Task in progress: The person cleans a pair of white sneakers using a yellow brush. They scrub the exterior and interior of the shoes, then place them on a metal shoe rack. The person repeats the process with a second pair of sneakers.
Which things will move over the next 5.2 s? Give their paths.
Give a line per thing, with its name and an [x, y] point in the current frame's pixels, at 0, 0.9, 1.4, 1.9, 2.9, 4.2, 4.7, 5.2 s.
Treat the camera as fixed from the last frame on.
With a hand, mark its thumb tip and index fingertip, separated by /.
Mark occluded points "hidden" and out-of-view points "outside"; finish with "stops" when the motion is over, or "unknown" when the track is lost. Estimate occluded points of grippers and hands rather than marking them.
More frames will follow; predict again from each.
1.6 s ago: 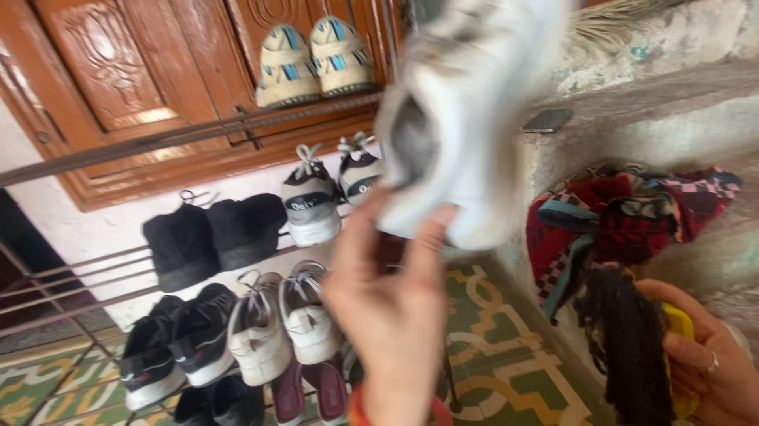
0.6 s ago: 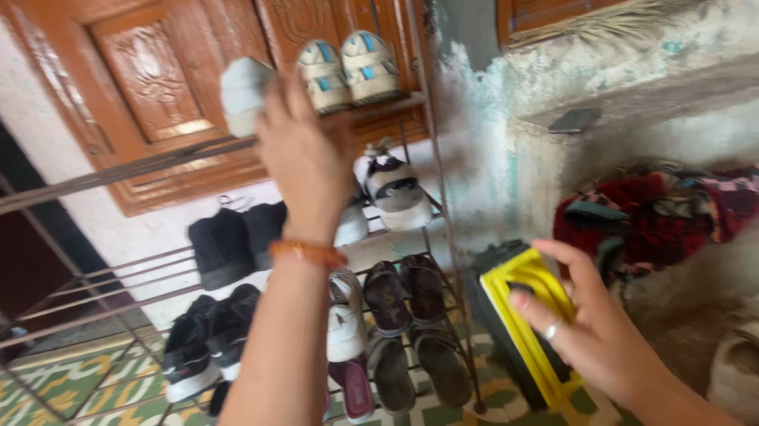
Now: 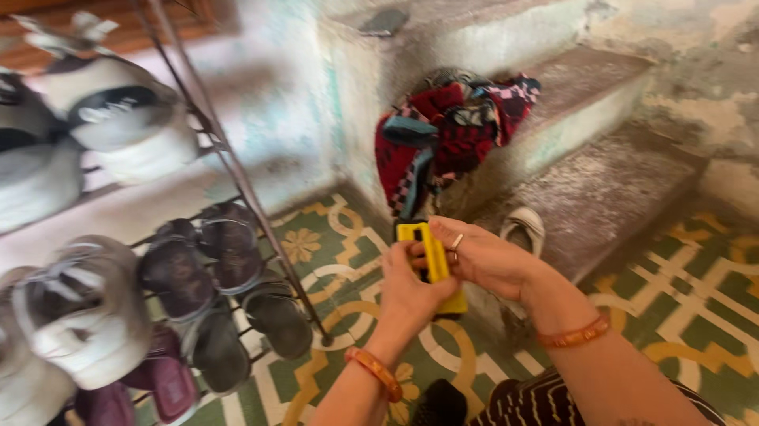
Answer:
white velcro sneaker: [521, 237] [482, 234] [470, 248] [417, 218] [432, 210] [416, 298] [483, 327] [514, 286]
yellow scrub brush: [429, 267] [476, 289] [392, 222] [329, 219] [343, 228] [383, 260] [398, 254] [409, 269]
left hand: [451, 277]/[417, 245] [474, 278]/[444, 250] [413, 222]/[377, 195] [329, 224]/[320, 179] [360, 223]/[309, 186] [385, 233]/[388, 222] [394, 229]/[399, 219] [398, 244]/[395, 225]
right hand: [447, 217]/[426, 232] [508, 215]/[505, 232] [481, 202]/[484, 223] [473, 266]/[486, 257] [431, 237]/[437, 223] [457, 257]/[454, 256] [492, 293]/[509, 245] [512, 179]/[467, 197]

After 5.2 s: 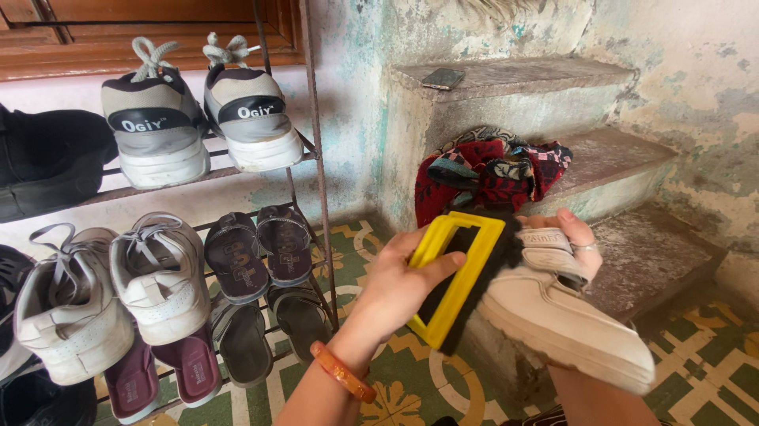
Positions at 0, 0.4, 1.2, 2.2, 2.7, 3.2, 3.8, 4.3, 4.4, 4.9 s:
white velcro sneaker: [557, 308] [522, 278] [525, 244] [478, 229] [514, 215] [109, 35] hidden outside outside outside
yellow scrub brush: [463, 278] [450, 280] [470, 261] [406, 225] [318, 388] stops
left hand: [457, 254]/[453, 239] [450, 271]/[452, 255] [455, 279]/[430, 220] [423, 244]/[376, 201] [482, 342]/[442, 217] [360, 292]/[266, 213] unknown
right hand: [560, 219]/[516, 229] [552, 203]/[540, 220] [545, 202]/[558, 244] [535, 210]/[515, 208] [559, 215]/[547, 198] outside/[313, 282] outside outside [3, 156]/outside [169, 280]/[128, 179]

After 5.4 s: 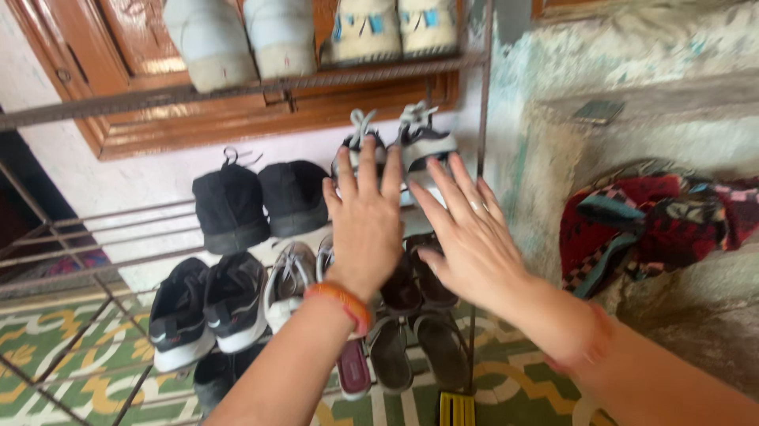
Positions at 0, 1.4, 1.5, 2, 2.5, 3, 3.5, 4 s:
yellow scrub brush: [457, 411] [457, 411] [457, 411] [457, 411] [457, 411] [456, 413] [627, 297] [691, 297]
grey Ogiy lace-up sneaker: [429, 149] [609, 341] [599, 343] [572, 337] [574, 352] [579, 370] [670, 316] [636, 317]
left hand: [394, 209]/[390, 147] [571, 304]/[561, 319] [571, 312]/[565, 326] [567, 327]/[537, 316] [552, 320]/[533, 314] [461, 395]/[444, 392] [603, 319]/[590, 304] [637, 303]/[666, 270]
right hand: [421, 255]/[414, 181] [666, 393]/[669, 362] [664, 406]/[664, 380] [614, 335]/[634, 346] [602, 376]/[597, 323] [607, 355]/[608, 335] [723, 322]/[738, 296] [681, 313]/[677, 287]

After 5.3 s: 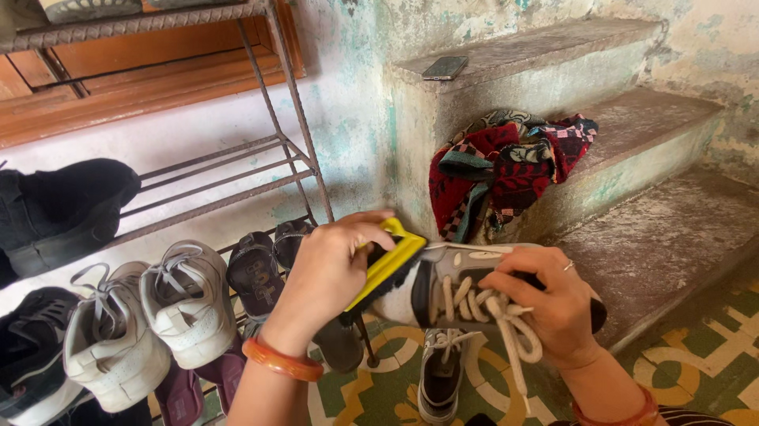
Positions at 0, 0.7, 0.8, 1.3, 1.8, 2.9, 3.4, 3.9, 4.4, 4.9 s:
yellow scrub brush: [382, 265] [417, 270] [383, 260] [428, 233] [452, 238] [503, 227] [493, 229] [476, 240] [480, 248] [470, 239]
grey Ogiy lace-up sneaker: [480, 290] [476, 297] [480, 286] [516, 280] [461, 293] [442, 260] [429, 249] [416, 249] [415, 253] [418, 256]
left hand: [371, 257]/[399, 250] [386, 265]/[411, 260] [369, 251]/[394, 247] [433, 247]/[444, 234] [443, 254]/[429, 224] [429, 250]/[401, 233] [411, 239]/[399, 226] [375, 215]/[396, 213] [370, 211]/[404, 210] [373, 211]/[405, 210]
right hand: [481, 299]/[484, 276] [487, 289]/[489, 272] [494, 282]/[498, 269] [519, 270]/[522, 252] [472, 285]/[482, 237] [518, 250]/[546, 213] [496, 269]/[511, 218] [508, 275]/[526, 228] [512, 292]/[528, 225] [509, 272]/[529, 212]

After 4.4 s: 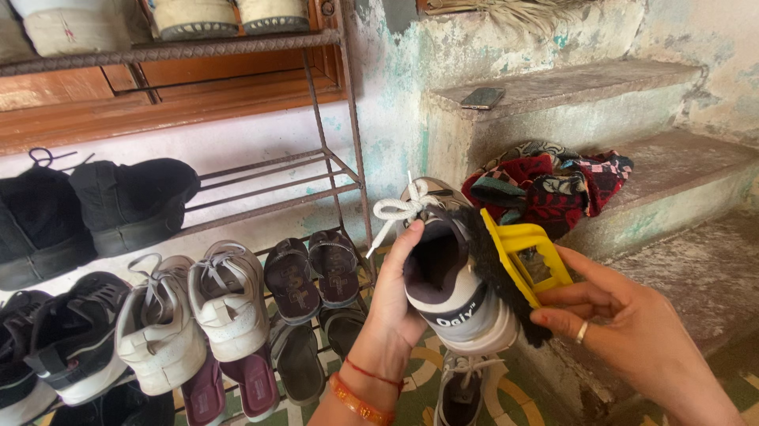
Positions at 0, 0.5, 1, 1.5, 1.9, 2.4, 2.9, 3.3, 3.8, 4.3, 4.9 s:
yellow scrub brush: [519, 270] [518, 259] [527, 262] [493, 313] [516, 319] [584, 277] [607, 259] [607, 269] [613, 258] [565, 276] [492, 325]
grey Ogiy lace-up sneaker: [453, 270] [456, 273] [462, 275] [435, 272] [440, 273] [481, 287] [515, 291] [528, 308] [514, 315] [500, 292] [402, 237]
left hand: [414, 226]/[444, 229] [416, 227]/[444, 229] [427, 230]/[450, 234] [421, 234]/[433, 244] [425, 243]/[420, 247] [486, 273]/[482, 242] [519, 329]/[497, 250] [502, 310]/[509, 275] [509, 315]/[512, 294] [500, 308]/[482, 272] [382, 243]/[345, 210]
right hand: [544, 317]/[562, 254] [542, 297]/[566, 240] [522, 304]/[562, 252] [486, 359]/[494, 274] [493, 346]/[499, 264] [562, 279]/[578, 228] [593, 274]/[624, 229] [575, 275]/[604, 217] [584, 255]/[613, 224] [557, 301]/[566, 243] [457, 371]/[532, 248]

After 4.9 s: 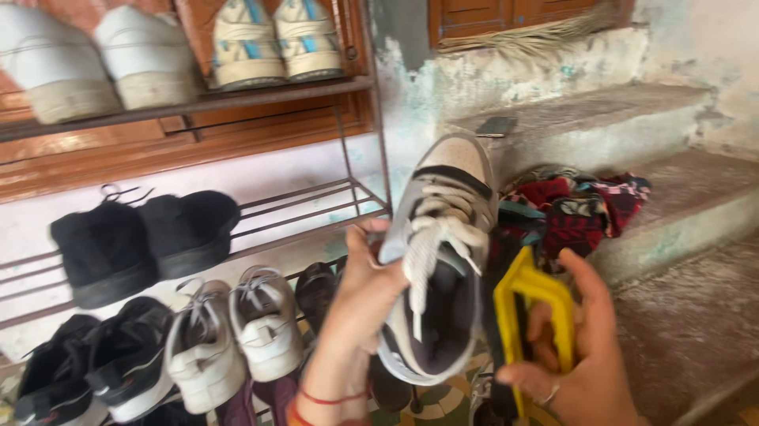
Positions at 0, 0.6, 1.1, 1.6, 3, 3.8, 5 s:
yellow scrub brush: [531, 331] [368, 264] [396, 269] [477, 371] [540, 294] [479, 258] [462, 256]
grey Ogiy lace-up sneaker: [439, 254] [335, 215] [342, 200] stops
grey Ogiy lace-up sneaker: [489, 405] [489, 405] [489, 405] [489, 405] [595, 340] [539, 310] [594, 297]
left hand: [426, 255]/[390, 227] [302, 216]/[287, 208] [345, 233]/[334, 235] [477, 342]/[468, 311] [571, 323]/[502, 255] [485, 291]/[476, 235] [494, 282]/[451, 249]
right hand: [500, 374]/[565, 259] [335, 283]/[379, 211] [385, 230]/[397, 214] [511, 319]/[479, 341] [608, 295]/[596, 312] [568, 302]/[556, 295] [571, 308]/[586, 287]

